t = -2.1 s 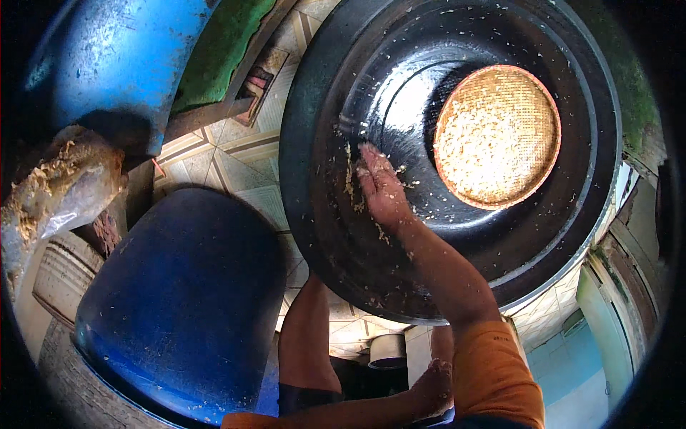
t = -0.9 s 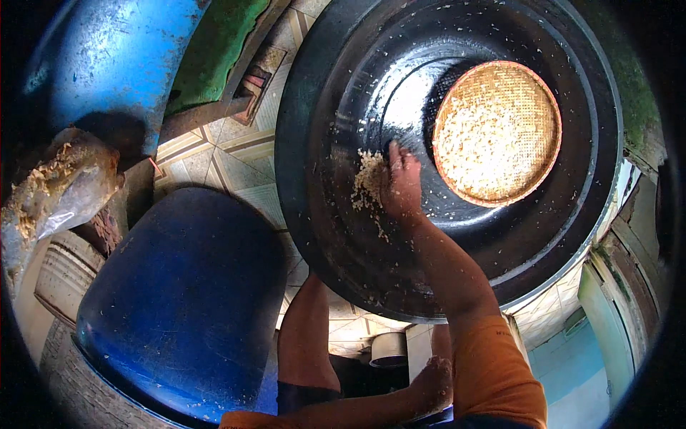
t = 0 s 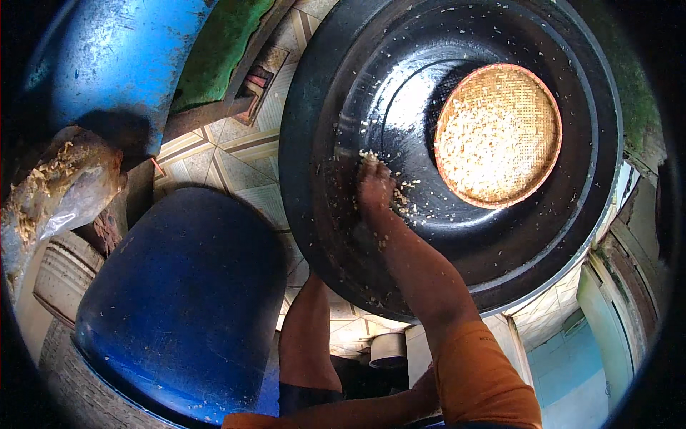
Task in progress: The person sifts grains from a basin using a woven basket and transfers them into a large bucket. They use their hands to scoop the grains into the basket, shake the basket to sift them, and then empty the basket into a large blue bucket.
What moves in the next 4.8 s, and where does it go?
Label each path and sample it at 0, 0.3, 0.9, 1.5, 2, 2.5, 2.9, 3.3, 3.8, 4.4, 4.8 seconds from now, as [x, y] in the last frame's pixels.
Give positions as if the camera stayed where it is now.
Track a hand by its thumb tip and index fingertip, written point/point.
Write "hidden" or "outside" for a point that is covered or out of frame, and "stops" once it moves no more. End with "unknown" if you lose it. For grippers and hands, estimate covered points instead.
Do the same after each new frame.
left hand: [454, 385]/[463, 366] [452, 391]/[460, 374] [448, 391]/[446, 382] [449, 390]/[450, 376] [445, 391]/[444, 380] [442, 395]/[439, 387] [449, 394]/[446, 380] [444, 398]/[445, 384] [453, 388]/[454, 373] [447, 391]/[451, 376] [444, 391]/[447, 378]
right hand: [370, 165]/[377, 168] [361, 176]/[361, 168] [485, 155]/[476, 154] [407, 192]/[423, 174] [402, 155]/[431, 141] [384, 106]/[403, 77] [384, 201]/[367, 176] [389, 206]/[379, 183] [368, 191]/[363, 167] [357, 216]/[366, 189] [400, 205]/[407, 183]

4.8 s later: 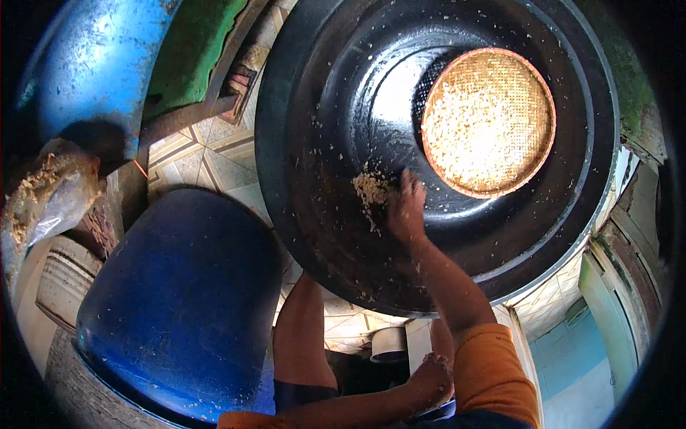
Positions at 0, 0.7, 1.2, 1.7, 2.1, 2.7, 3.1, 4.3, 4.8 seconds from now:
left hand: [444, 387]/[446, 373] [446, 387]/[448, 374] [447, 388]/[447, 375] [448, 383]/[456, 367] [452, 382]/[460, 364] [449, 385]/[446, 377] [454, 382]/[450, 373] [450, 385]/[445, 380] [446, 388]/[443, 379]
right hand: [392, 198]/[398, 175] [409, 198]/[417, 183] [416, 222]/[412, 199] [380, 191]/[385, 186] [356, 181]/[359, 179] [376, 209]/[368, 206] [510, 132]/[505, 128] [380, 198]/[367, 174] [396, 199]/[394, 176]

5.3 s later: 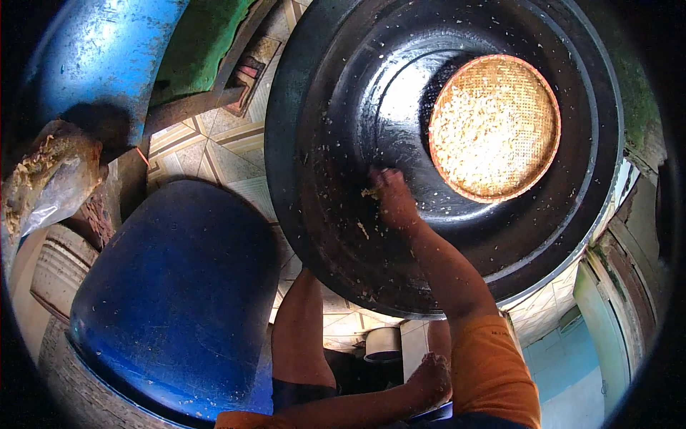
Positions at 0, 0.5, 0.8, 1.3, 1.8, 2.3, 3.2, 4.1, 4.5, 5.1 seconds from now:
right hand: [387, 190]/[382, 168] [367, 188]/[352, 159] [365, 221]/[362, 190] [372, 212]/[373, 186] [390, 194]/[389, 165] [409, 210]/[409, 183] [388, 197]/[387, 192] [374, 209]/[372, 204] [390, 238]/[384, 231] [392, 275]/[390, 263]

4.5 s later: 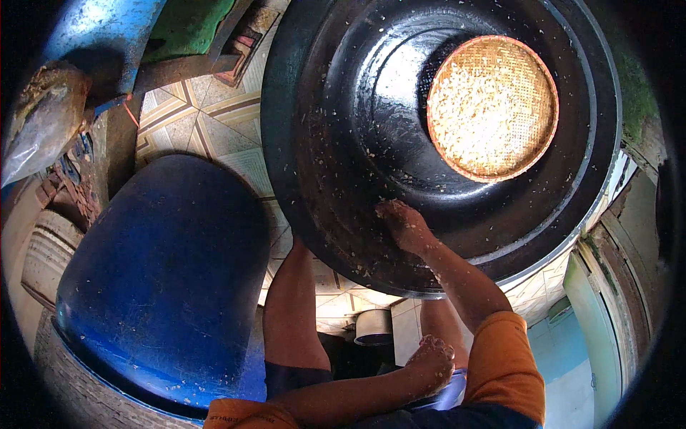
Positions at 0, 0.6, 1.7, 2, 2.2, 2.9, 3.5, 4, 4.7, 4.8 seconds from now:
right hand: [385, 214]/[379, 207] [387, 252]/[384, 239] [524, 124]/[524, 119] [421, 167]/[411, 148] [381, 165]/[371, 144] [407, 191]/[403, 176] [377, 177]/[373, 170] [398, 209]/[388, 204] [400, 253]/[400, 247] [401, 257]/[400, 249]

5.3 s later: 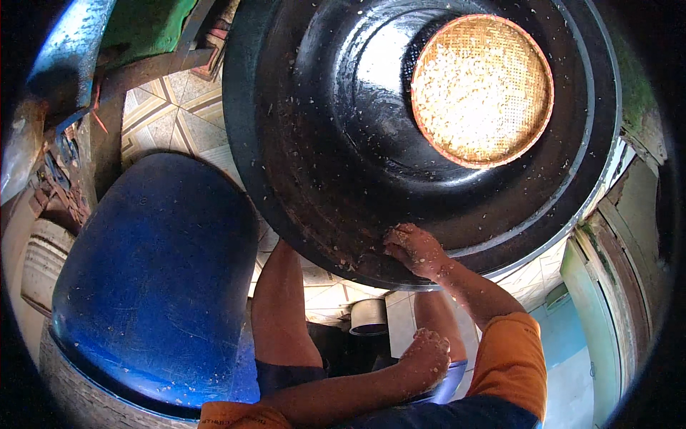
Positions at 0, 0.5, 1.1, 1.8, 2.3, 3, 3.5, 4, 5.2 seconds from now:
left hand: [439, 364]/[431, 360] [442, 363]/[432, 359] [442, 363]/[433, 360] [444, 365]/[437, 358] [434, 363]/[433, 350] [441, 364]/[438, 352] [449, 358]/[444, 349] [444, 360]/[439, 353] [441, 361]/[436, 357]
right hand: [390, 250]/[388, 242] [398, 246]/[394, 242] [483, 150]/[488, 147] [418, 172]/[423, 142] [384, 129]/[417, 117] [362, 48]/[376, 8] [387, 178]/[379, 155] [385, 175]/[379, 154] [399, 187]/[393, 174]

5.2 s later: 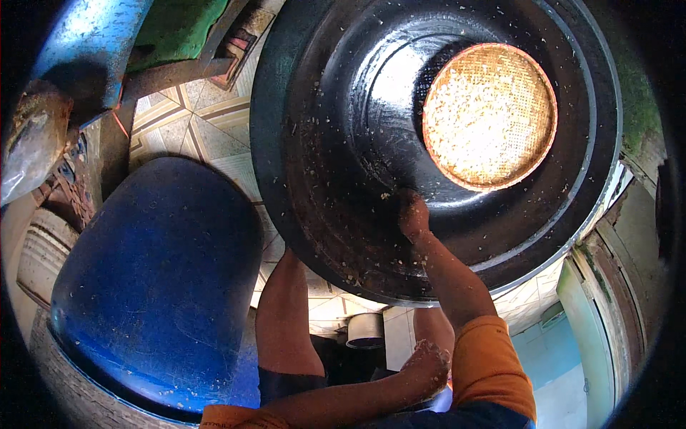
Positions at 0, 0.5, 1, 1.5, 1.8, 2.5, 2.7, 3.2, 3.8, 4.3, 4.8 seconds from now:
round woven basket: [490, 117] [490, 117] [490, 117] [490, 117] [490, 117] [490, 117] [490, 117] [490, 117] [483, 113] [480, 128] [407, 292]
left hand: [439, 374]/[434, 369] [437, 378]/[433, 372] [441, 373]/[436, 366] [438, 378]/[432, 376] [440, 375]/[432, 372] [440, 375]/[433, 372] [438, 377]/[431, 374] [442, 373]/[434, 368] [438, 369]/[431, 366] [411, 354]/[419, 340] [302, 325]/[303, 309]
right hand: [405, 206]/[399, 193] [382, 197]/[375, 191] [376, 213]/[375, 210] [417, 269]/[411, 259] [403, 267]/[401, 260] [410, 266]/[406, 263] [408, 268]/[406, 262] [475, 190]/[479, 186] [473, 179]/[478, 182] [472, 201]/[478, 185] [432, 360]/[431, 344]

